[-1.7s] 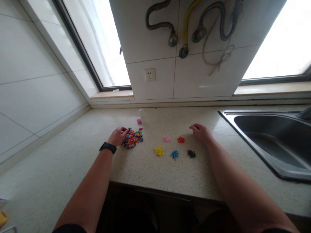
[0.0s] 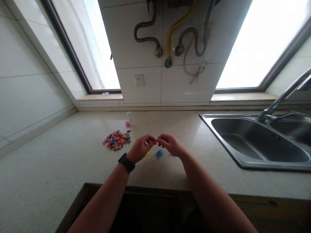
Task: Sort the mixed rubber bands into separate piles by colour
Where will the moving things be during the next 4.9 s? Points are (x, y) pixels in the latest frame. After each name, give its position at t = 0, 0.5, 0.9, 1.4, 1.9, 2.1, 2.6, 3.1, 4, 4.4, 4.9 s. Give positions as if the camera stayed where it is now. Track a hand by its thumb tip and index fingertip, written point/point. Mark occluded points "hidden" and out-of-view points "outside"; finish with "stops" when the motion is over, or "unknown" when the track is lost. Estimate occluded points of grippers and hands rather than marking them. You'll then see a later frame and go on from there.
small black band: (156, 142) (163, 134) (167, 133) (167, 138) (169, 139) (171, 148) (172, 149) hidden hidden hidden hidden
small pink band: hidden hidden hidden hidden hidden hidden hidden hidden (148, 140) (149, 141) (142, 157)
left hand: (156, 143)/(157, 142) (153, 140)/(152, 139) (152, 142)/(152, 140) (152, 144)/(152, 142) (152, 144)/(152, 142) (153, 145)/(153, 143) (153, 144)/(153, 143) (149, 141)/(148, 141) (147, 142)/(145, 141) (148, 140)/(146, 140) (148, 139)/(148, 139)
right hand: (158, 140)/(158, 144) (166, 134)/(164, 135) (169, 134)/(167, 132) (168, 140)/(168, 137) (170, 141)/(168, 139) (175, 148)/(172, 148) (176, 149)/(172, 148) (177, 135)/(175, 135) (173, 139)/(172, 140) (170, 141)/(170, 143) (170, 141)/(170, 143)

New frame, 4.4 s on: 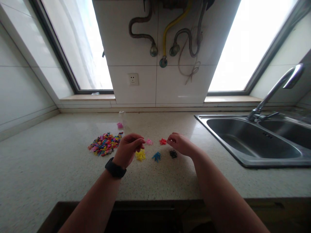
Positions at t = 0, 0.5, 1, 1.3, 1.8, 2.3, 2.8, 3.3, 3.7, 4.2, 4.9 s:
small pink band: (145, 142) (137, 161) (136, 161) (137, 161) (147, 145) (150, 140) hidden hidden hidden hidden hidden
left hand: (144, 140)/(142, 139) (144, 138)/(144, 139) (135, 162)/(132, 163) (134, 162)/(134, 164) (146, 146)/(145, 147) (150, 140)/(149, 140) (136, 137)/(136, 138) (126, 162)/(127, 164) stops
right hand: (168, 141)/(168, 144) (167, 141)/(168, 144) (168, 139)/(168, 142) (170, 137)/(170, 139) (169, 134)/(169, 137) (170, 135)/(169, 137) (170, 136)/(170, 138) (166, 136)/(165, 137) (134, 139)/(133, 139) (123, 143)/(125, 142) (126, 142)/(126, 142)

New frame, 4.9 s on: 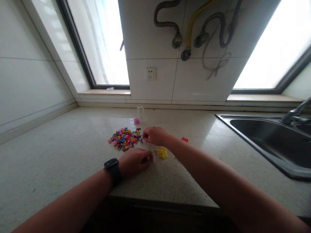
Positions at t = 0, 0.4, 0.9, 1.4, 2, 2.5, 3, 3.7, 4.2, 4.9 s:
small blue band: hidden (143, 138) (159, 131) (186, 126) (187, 131) (185, 134) (183, 137) (185, 157) hidden hidden
right hand: (146, 139)/(145, 138) (145, 139)/(144, 138) (161, 130)/(161, 132) (187, 126)/(186, 128) (188, 132)/(188, 134) (188, 134)/(188, 135) (188, 141)/(186, 140) (188, 159)/(186, 158) (187, 157)/(187, 157) (186, 146)/(188, 149)

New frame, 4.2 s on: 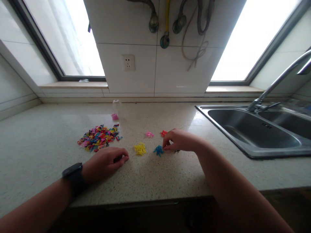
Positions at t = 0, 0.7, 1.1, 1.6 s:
left hand: (127, 158)/(127, 160) (125, 158)/(128, 157) (117, 143)/(120, 135) (118, 140)/(115, 142)
right hand: (164, 150)/(164, 150) (163, 139)/(166, 142) stops

